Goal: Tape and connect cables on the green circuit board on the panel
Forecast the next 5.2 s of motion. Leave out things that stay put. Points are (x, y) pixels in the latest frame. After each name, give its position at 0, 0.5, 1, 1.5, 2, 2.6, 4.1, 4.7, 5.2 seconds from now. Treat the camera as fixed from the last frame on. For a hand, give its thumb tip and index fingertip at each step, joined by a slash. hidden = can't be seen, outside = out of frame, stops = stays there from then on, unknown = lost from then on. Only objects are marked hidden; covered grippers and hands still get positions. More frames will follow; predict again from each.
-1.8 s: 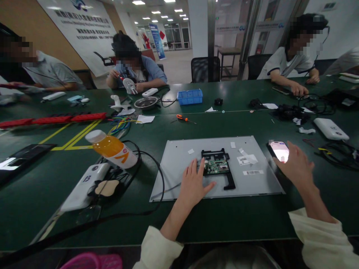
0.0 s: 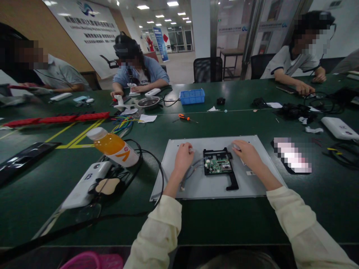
small white tape piece: (191, 150) (195, 148) (201, 151) (202, 152) (203, 154) hidden hidden (203, 155) (203, 155)
small white tape piece: (234, 146) (234, 146) (234, 146) (234, 146) (234, 146) (234, 146) (235, 145) (237, 145) (223, 149)
left hand: (191, 152)/(193, 149) (193, 148)/(195, 148) (200, 149)/(201, 149) (201, 151)/(201, 152) (204, 154)/(203, 155) (203, 151)/(203, 154) (202, 148)/(203, 151) (226, 173)/(227, 161) (226, 175)/(226, 163)
right hand: (234, 148)/(231, 144) (240, 148)/(236, 144) (236, 149)/(232, 145) (236, 149)/(232, 144) (236, 149)/(232, 144) (236, 149)/(232, 143) (237, 146)/(232, 145) (233, 145)/(229, 143) (226, 149)/(220, 149)

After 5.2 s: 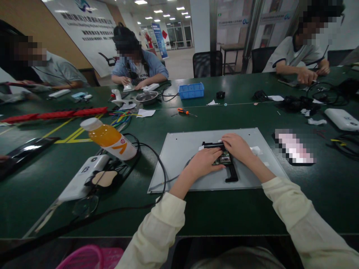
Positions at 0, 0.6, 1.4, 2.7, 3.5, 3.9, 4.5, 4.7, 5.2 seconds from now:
long white ribbon strip: (256, 150) (256, 150) (246, 142) (239, 167) (236, 169) (237, 168) (235, 169) stops
left hand: (224, 167)/(225, 155) (224, 167)/(225, 153) (224, 167)/(225, 152) (234, 180)/(241, 170) (235, 188)/(241, 171) (239, 187)/(239, 170) stops
right hand: (225, 142)/(219, 142) (224, 145)/(218, 142) (241, 144)/(240, 138) (243, 168)/(236, 169) (237, 186)/(233, 167) (244, 187)/(236, 168) stops

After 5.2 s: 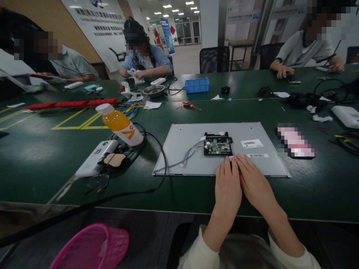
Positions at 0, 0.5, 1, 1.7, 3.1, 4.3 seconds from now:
small white tape piece: (203, 138) (203, 138) (203, 138) (204, 135) (191, 133) (191, 137)
small white tape piece: (222, 133) (222, 133) (222, 133) (222, 133) (234, 125) (236, 131)
long white ribbon strip: (232, 158) (234, 158) (236, 157) (239, 141) (251, 134) (251, 134)
left hand: (235, 174)/(235, 160) (235, 173)/(234, 159) (233, 174)/(233, 158) (203, 135)/(202, 132) (190, 134)/(191, 129) (195, 162)/(189, 141)
right hand: (239, 174)/(234, 159) (240, 173)/(236, 160) (247, 159)/(247, 145) (250, 142)/(246, 139) (235, 126)/(231, 126) (235, 139)/(236, 128)

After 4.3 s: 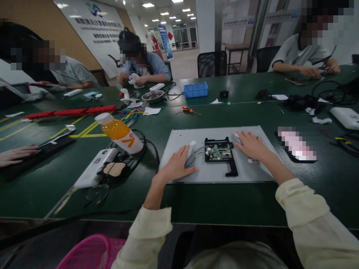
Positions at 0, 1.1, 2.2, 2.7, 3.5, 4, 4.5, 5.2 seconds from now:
small white tape piece: (237, 135) (237, 136) (225, 135) hidden hidden hidden (222, 139) (222, 139)
left hand: (197, 169)/(190, 147) (213, 141)/(210, 131) (215, 145)/(213, 135) (215, 145)/(213, 136) (215, 145)/(212, 136) (215, 145)/(212, 136) (194, 136)/(193, 131) (191, 143)/(193, 143)
right hand: (237, 144)/(237, 133) (240, 140)/(237, 134) (227, 137)/(223, 137) (224, 140)/(221, 141) (223, 140)/(220, 141) (221, 141)/(219, 141) (233, 138)/(228, 136) (233, 140)/(228, 139)

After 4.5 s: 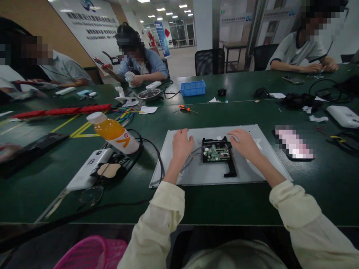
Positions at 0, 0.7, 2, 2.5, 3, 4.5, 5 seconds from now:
small white tape piece: (190, 143) (190, 142) (200, 142) (201, 144) (202, 145) hidden (202, 144)
long white ribbon strip: (256, 140) (256, 140) (256, 140) (256, 140) (256, 140) (246, 139) (234, 150)
left hand: (191, 136)/(190, 130) (188, 143)/(191, 142) (198, 141)/(201, 141) (200, 144)/(202, 143) (202, 144)/(201, 144) (201, 138)/(200, 145) (200, 132)/(200, 136)
right hand: (231, 137)/(226, 135) (231, 140)/(226, 138) (231, 141)/(225, 140) (231, 141)/(225, 139) (232, 139)/(227, 139) (256, 138)/(254, 136) (244, 148)/(240, 147)

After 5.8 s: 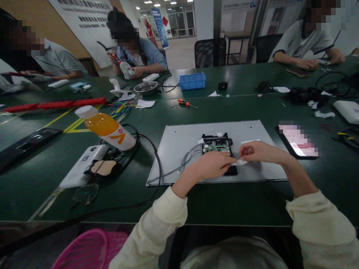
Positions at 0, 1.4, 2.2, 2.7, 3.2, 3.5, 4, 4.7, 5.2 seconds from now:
small white tape piece: (201, 141) hidden (203, 137) (197, 138) (192, 138) (188, 139) (188, 139) (188, 139) hidden
small white tape piece: (219, 134) (219, 134) (219, 134) (219, 134) (220, 134) (228, 126) (238, 129) stops
long white ribbon strip: (239, 162) (237, 162) (242, 147) (254, 132) (256, 140) hidden hidden hidden hidden
left hand: (230, 166)/(239, 164) (204, 135)/(205, 133) (202, 139)/(200, 140) (189, 137)/(189, 135) (209, 136)/(207, 129) (210, 138)/(209, 132) (209, 140)/(209, 133) (209, 140)/(209, 133) (201, 134)/(201, 128)
right hand: (243, 159)/(242, 158) (239, 153)/(237, 152) (245, 147)/(245, 145) (251, 134)/(250, 127) (224, 136)/(221, 137) (234, 126)/(229, 125) (247, 131)/(241, 128) (240, 131)/(238, 132) (240, 131)/(240, 134)

